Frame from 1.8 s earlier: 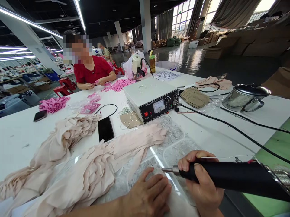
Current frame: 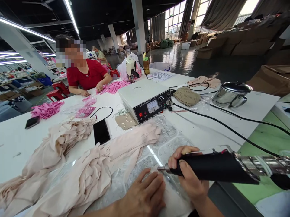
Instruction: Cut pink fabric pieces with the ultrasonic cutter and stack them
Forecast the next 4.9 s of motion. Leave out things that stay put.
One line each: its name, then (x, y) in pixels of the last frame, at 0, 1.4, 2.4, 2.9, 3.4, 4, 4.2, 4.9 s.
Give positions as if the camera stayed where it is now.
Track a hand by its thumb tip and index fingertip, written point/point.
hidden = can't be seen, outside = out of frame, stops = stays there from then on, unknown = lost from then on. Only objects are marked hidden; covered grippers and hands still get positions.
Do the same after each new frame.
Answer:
black handheld ultrasonic cutter: (217, 168) (215, 164) (225, 180) (225, 180) (252, 199) (265, 207) (254, 199) (220, 173)
pale pink fabric piece: (156, 194) (156, 192) (156, 195) (156, 195) (148, 188) (144, 187) stops
left hand: (165, 198)/(166, 186) (169, 206)/(171, 196) (172, 207)/(170, 198) (171, 207)/(171, 197) (161, 203)/(166, 195) (161, 207)/(167, 197) (162, 208)/(167, 197) (161, 212)/(167, 198)
right hand: (180, 157)/(183, 158) (183, 155)/(186, 155) (195, 167)/(197, 170) (193, 168)/(198, 172) (226, 180)/(226, 181) (218, 185)/(218, 183) (211, 178)/(212, 178) (188, 159)/(191, 158)

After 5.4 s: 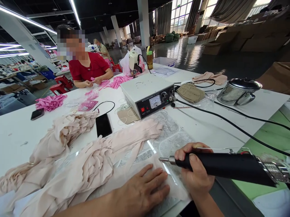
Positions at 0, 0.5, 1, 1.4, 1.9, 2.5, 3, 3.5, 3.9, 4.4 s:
black handheld ultrasonic cutter: (223, 166) (236, 174) (235, 175) (234, 175) (245, 178) outside outside outside outside (253, 183)
left hand: (159, 200)/(168, 189) (159, 202)/(169, 189) (160, 202)/(169, 189) (160, 201)/(169, 189) (159, 201)/(169, 188) (160, 196)/(169, 187) (164, 205)/(171, 187) (166, 206)/(171, 191) (167, 206)/(175, 191) (167, 205)/(176, 192)
right hand: (191, 152)/(194, 150) (205, 159)/(206, 156) (205, 163)/(205, 161) (201, 161)/(201, 160) (206, 163)/(209, 162) (234, 195)/(231, 195) (230, 192)/(231, 196) (229, 193)/(230, 197) (234, 196)/(235, 198) (201, 162)/(202, 161)

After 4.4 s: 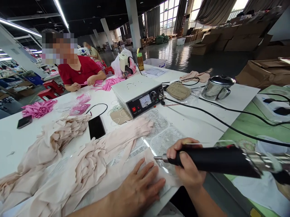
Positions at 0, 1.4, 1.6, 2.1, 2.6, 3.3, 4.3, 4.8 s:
black handheld ultrasonic cutter: (218, 161) (204, 149) (202, 150) (200, 150) (201, 147) (200, 144) (200, 145) (215, 154)
left hand: (158, 195)/(165, 182) (158, 198)/(164, 181) (159, 200)/(164, 181) (159, 200)/(164, 181) (158, 197)/(164, 180) (158, 196)/(165, 180) outside/(171, 175) (168, 215)/(172, 176)
right hand: (181, 150)/(182, 150) (173, 144)/(176, 143) (174, 144)/(178, 141) (174, 143)/(177, 140) (174, 141)/(177, 139) (174, 140)/(177, 138) (174, 140)/(177, 138) (187, 146)/(188, 142)

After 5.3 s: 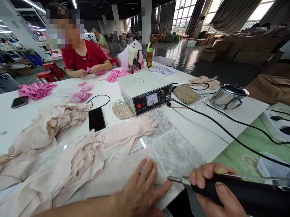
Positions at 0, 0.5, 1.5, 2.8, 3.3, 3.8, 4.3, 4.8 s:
black handheld ultrasonic cutter: (242, 194) (221, 188) (209, 176) hidden hidden hidden hidden hidden
pale pink fabric piece: (132, 171) (129, 174) (128, 174) hidden hidden outside (52, 178) (49, 179)
left hand: outside/(173, 180) outside/(172, 180) outside/(170, 181) (136, 188)/(135, 183) (116, 207)/(120, 199) outside/(39, 209) (50, 181)/(58, 167) (52, 178)/(63, 166)
right hand: (220, 179)/(217, 176) (206, 175)/(210, 184) (192, 166)/(196, 170) unknown

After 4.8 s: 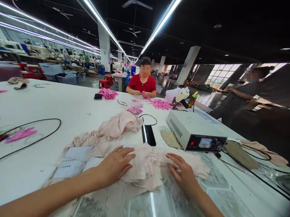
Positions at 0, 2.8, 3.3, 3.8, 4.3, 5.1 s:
left hand: (129, 164)/(135, 159) outside outside outside/(201, 216) outside/(201, 216) outside/(199, 214)

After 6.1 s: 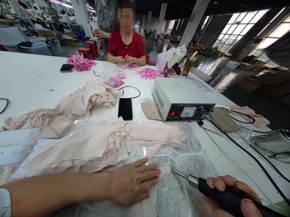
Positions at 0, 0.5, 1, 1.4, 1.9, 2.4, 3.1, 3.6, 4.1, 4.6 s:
black handheld ultrasonic cutter: (229, 200) (228, 200) (228, 197) (227, 195) (222, 192) (212, 189) (219, 201) (216, 199) (219, 201) (256, 216)
pale pink fabric piece: (137, 200) (138, 200) (138, 200) (138, 200) (138, 200) (138, 201) (138, 203) (138, 203) (138, 203) (142, 208)
left hand: (151, 197)/(160, 181) (150, 197)/(159, 181) (151, 197)/(159, 181) (151, 197)/(159, 181) (151, 197)/(159, 181) (151, 197)/(158, 181) (151, 198)/(159, 181) (150, 197)/(160, 181) (150, 198)/(159, 182) (150, 204)/(159, 193)

